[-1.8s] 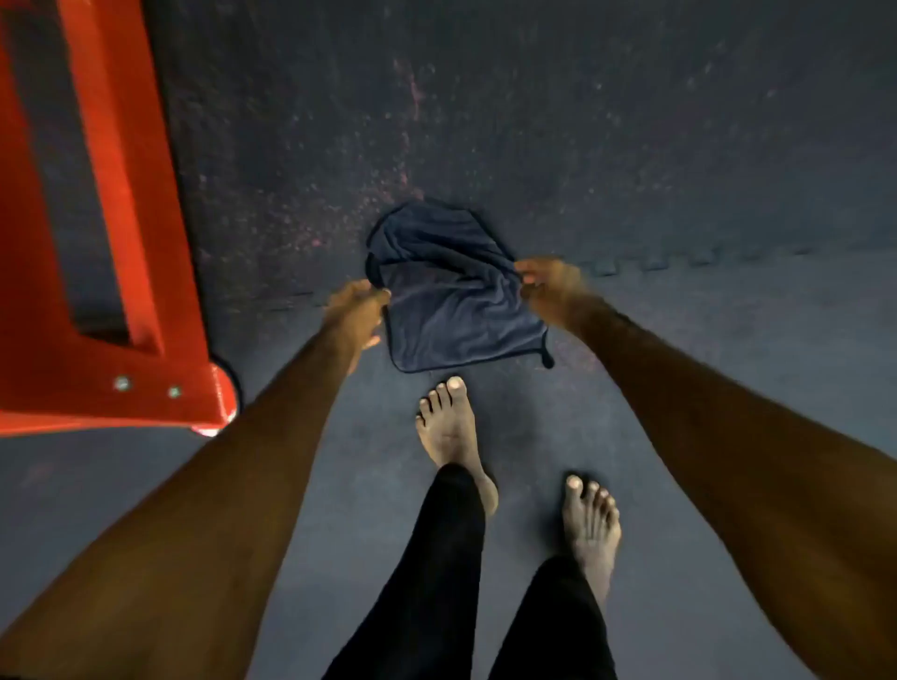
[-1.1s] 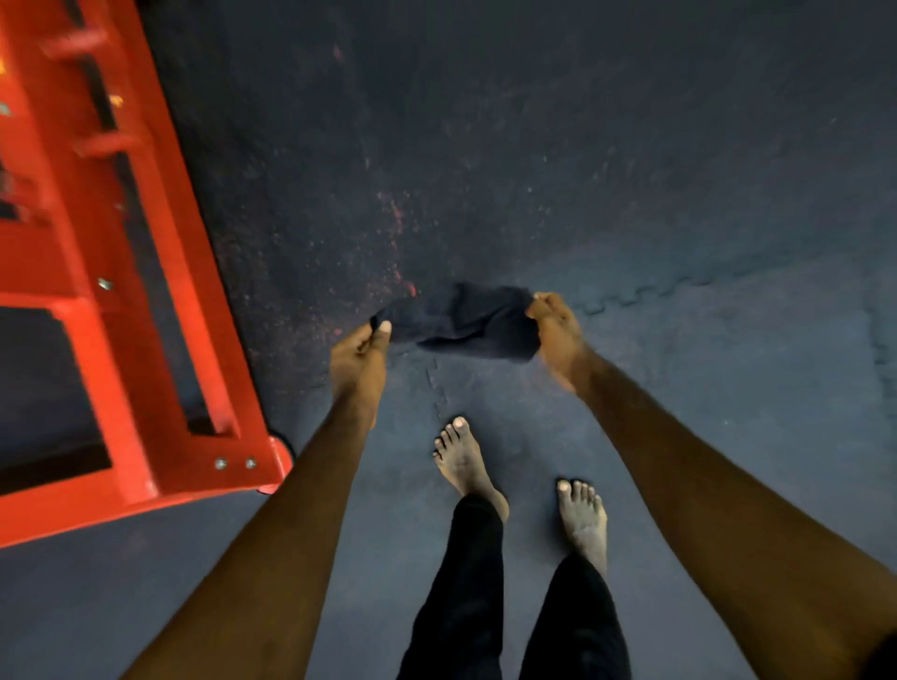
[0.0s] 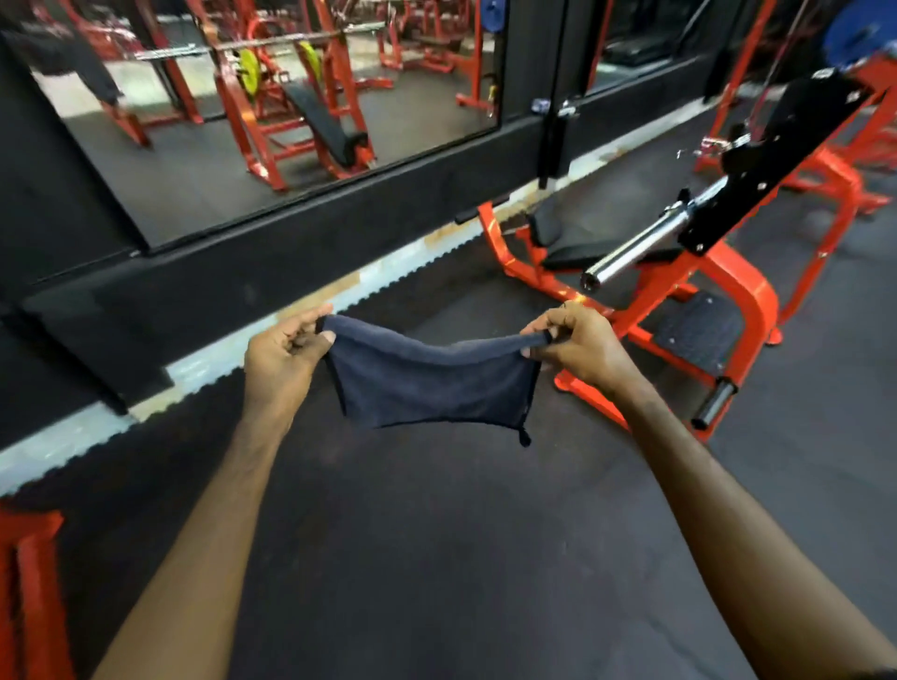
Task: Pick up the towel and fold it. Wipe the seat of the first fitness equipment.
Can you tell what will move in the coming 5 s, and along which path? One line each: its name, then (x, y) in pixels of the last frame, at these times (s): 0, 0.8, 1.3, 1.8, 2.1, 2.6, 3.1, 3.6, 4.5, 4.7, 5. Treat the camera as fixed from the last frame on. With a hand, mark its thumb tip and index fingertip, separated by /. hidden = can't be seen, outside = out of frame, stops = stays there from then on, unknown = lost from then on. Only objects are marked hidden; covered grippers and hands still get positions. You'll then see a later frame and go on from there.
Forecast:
dark navy towel: (435, 381) (455, 178) (492, 155) (563, 149) (589, 155) (640, 177) (699, 219) (710, 231) hidden hidden hidden
left hand: (327, 339)/(326, 312) (455, 138)/(460, 146) (495, 118)/(499, 123) (556, 131)/(555, 133) (584, 145)/(584, 145) (631, 170)/(632, 170) (688, 215)/(692, 215) (711, 226)/(718, 235) unknown
right hand: (530, 357)/(526, 340) (455, 156)/(464, 154) (508, 150)/(524, 143) (578, 139)/(581, 143) (603, 148)/(606, 149) (653, 175)/(656, 176) (710, 216)/(725, 212) (704, 224)/(724, 219) unknown

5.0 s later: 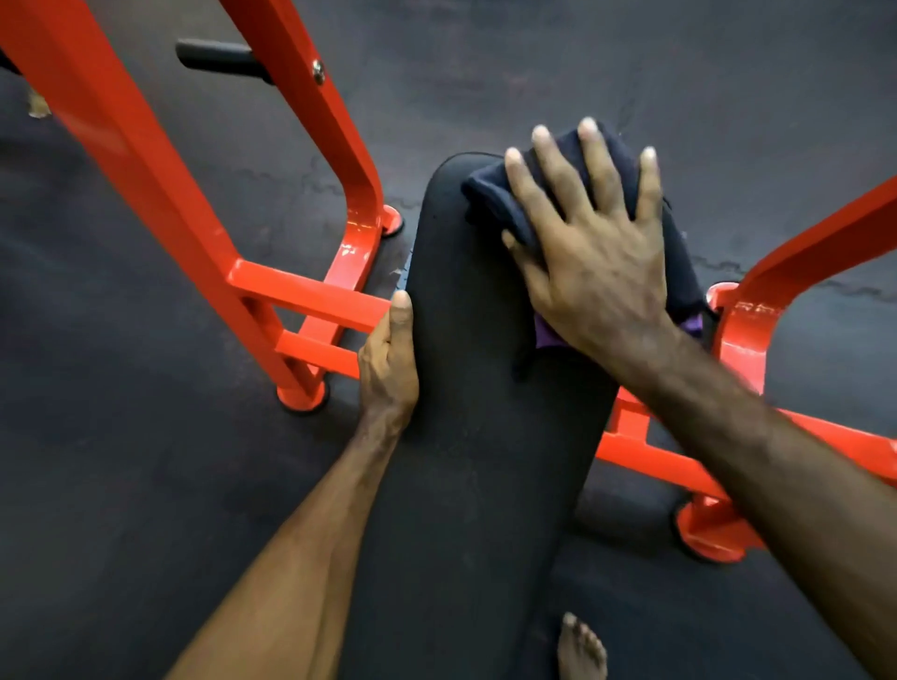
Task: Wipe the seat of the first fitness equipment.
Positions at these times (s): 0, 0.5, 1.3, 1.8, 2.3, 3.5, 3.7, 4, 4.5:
dark navy towel: hidden (608, 266) (510, 221) (496, 214) (572, 261) (574, 396) (579, 340) (548, 387) (490, 366)

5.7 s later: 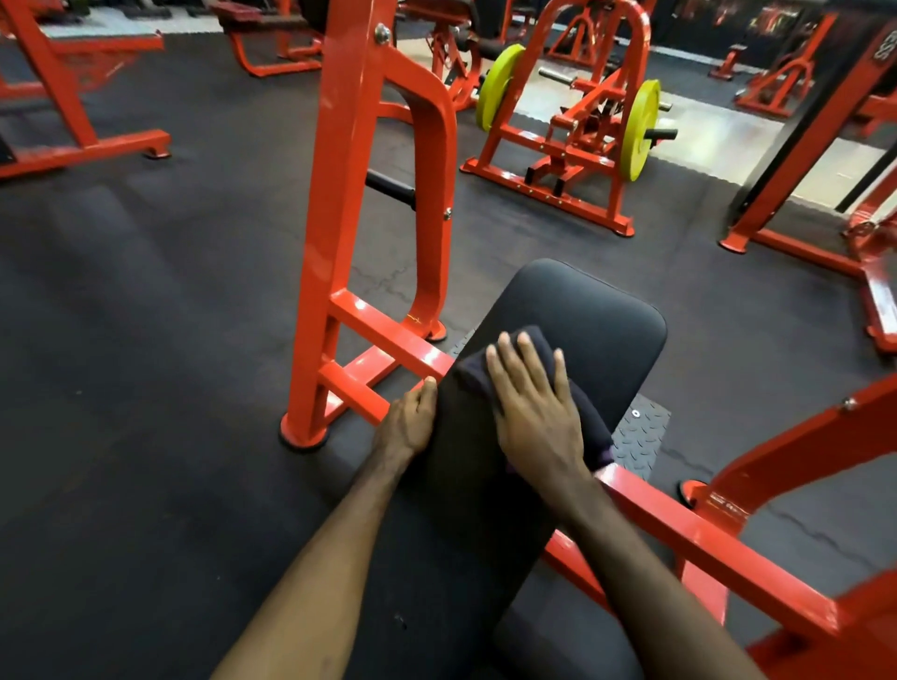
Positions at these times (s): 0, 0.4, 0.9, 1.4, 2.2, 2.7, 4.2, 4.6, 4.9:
dark navy towel: (535, 397) (535, 469) (509, 427) (488, 394) (500, 467) (521, 479) (448, 420) (430, 465) (445, 547)
left hand: (429, 377)/(433, 397) (422, 396)/(421, 413) (418, 399)/(419, 422) (419, 399)/(420, 419) (396, 432)/(400, 456) (393, 431)/(401, 453) (347, 493)/(358, 503) stops
right hand: (501, 388)/(505, 341) (503, 458)/(513, 406) unknown

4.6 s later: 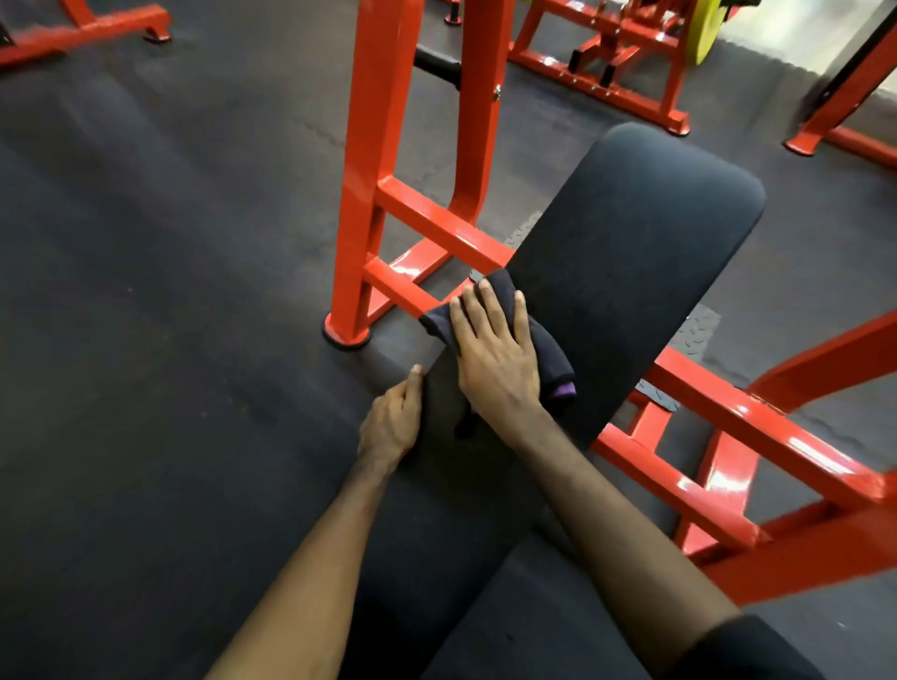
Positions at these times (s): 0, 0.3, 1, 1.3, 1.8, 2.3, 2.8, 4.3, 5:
dark navy towel: (502, 339) (519, 411) (505, 370) (520, 444) (503, 437) (486, 410) (469, 444) (511, 428) (448, 474)
left hand: (418, 364)/(423, 383) (417, 365)/(421, 383) (416, 365)/(423, 384) (417, 367)/(423, 391) (418, 371)/(417, 386) (398, 397)/(402, 407) (385, 414)/(393, 422) (379, 412)/(391, 426) (354, 450)/(362, 458)
right hand: (472, 345)/(466, 295) (488, 424)/(477, 375) (478, 374)/(475, 327) (494, 452)/(485, 402) (474, 442)/(462, 391) (461, 424)/(441, 379) (443, 442)/(425, 392) (496, 429)/(485, 381) (433, 500)/(410, 452)

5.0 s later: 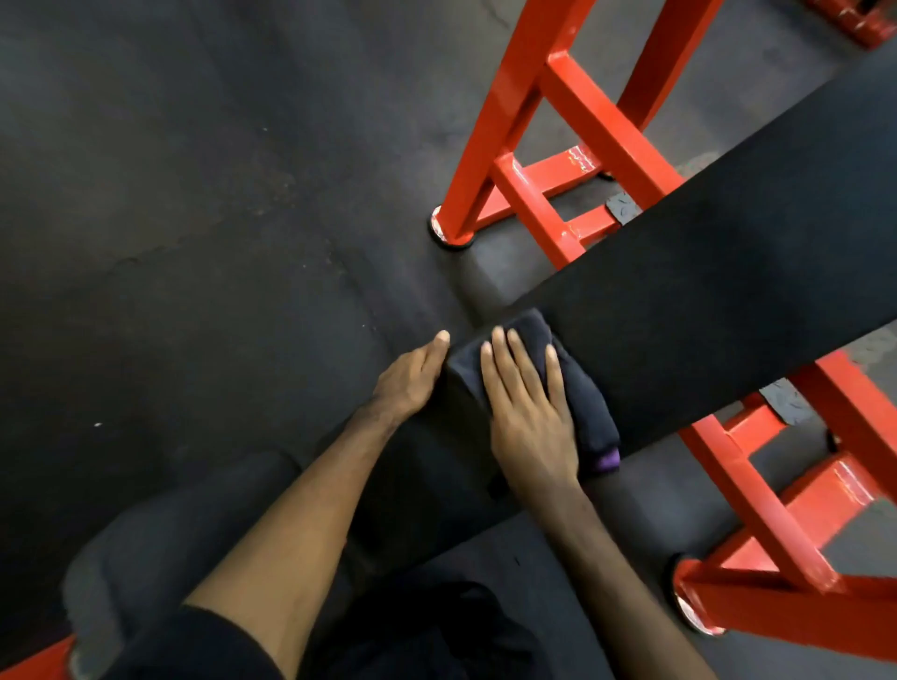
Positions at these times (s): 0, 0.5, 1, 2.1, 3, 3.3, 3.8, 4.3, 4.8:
dark navy towel: (535, 388) (507, 430) (493, 423) (485, 458) (451, 460) (416, 414) (384, 437) (387, 480) (411, 515)
left hand: (443, 335)/(444, 348) (429, 348)/(434, 357) (429, 350)/(429, 358) (401, 382)/(402, 372) (233, 525)/(263, 484) (234, 523)/(267, 479) (233, 526)/(263, 487) stops
right hand: (511, 408)/(505, 354) (479, 439)/(477, 386) (465, 443)/(465, 392) (454, 463)/(452, 411) (422, 472)/(404, 422) (390, 431)/(377, 387) (361, 466)/(347, 423) (352, 520)/(326, 479) (367, 571)/(347, 540)

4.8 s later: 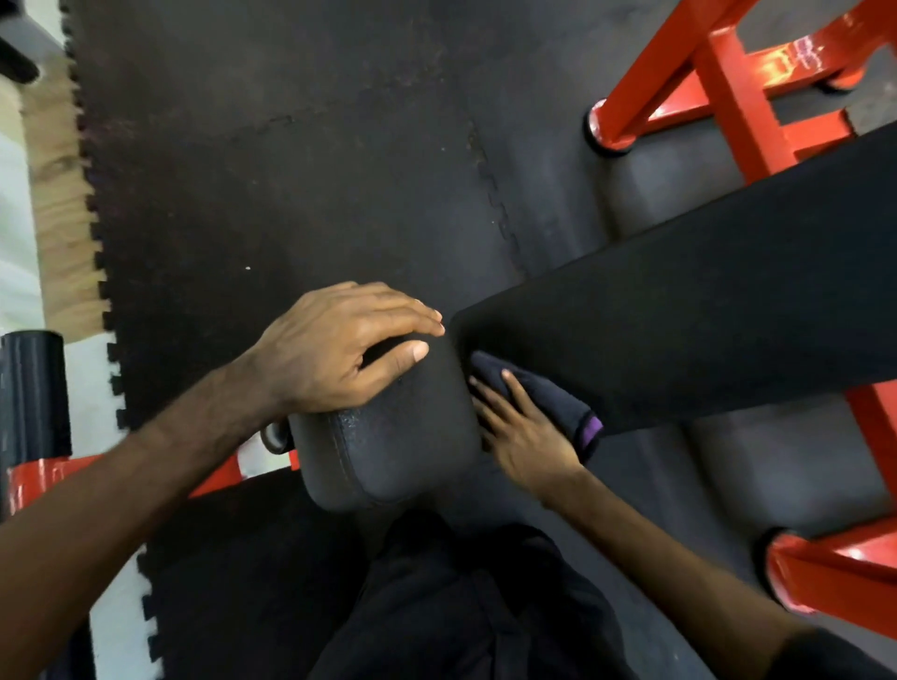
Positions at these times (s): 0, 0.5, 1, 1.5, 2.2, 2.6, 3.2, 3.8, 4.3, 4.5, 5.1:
dark navy towel: (535, 404) (560, 440) (565, 415) (511, 330) (519, 300) (654, 258) (799, 210) outside (868, 173) outside outside
left hand: (418, 342)/(437, 325) (422, 347)/(439, 325) (419, 343)/(437, 324) (417, 343)/(433, 326) (416, 347)/(435, 327) (454, 337)/(466, 298) (612, 266)/(601, 239) (668, 222)/(665, 224) (712, 200)/(704, 209) (764, 177)/(754, 180) (863, 132)/(846, 147)
right hand: (486, 441)/(469, 410) (517, 466)/(491, 438) (511, 430)/(491, 399) (464, 349)/(456, 327) (452, 311)/(470, 302) (568, 253)/(595, 244) (705, 197)/(722, 184) (833, 122)/(858, 116) (771, 154)/(799, 155) outside outside

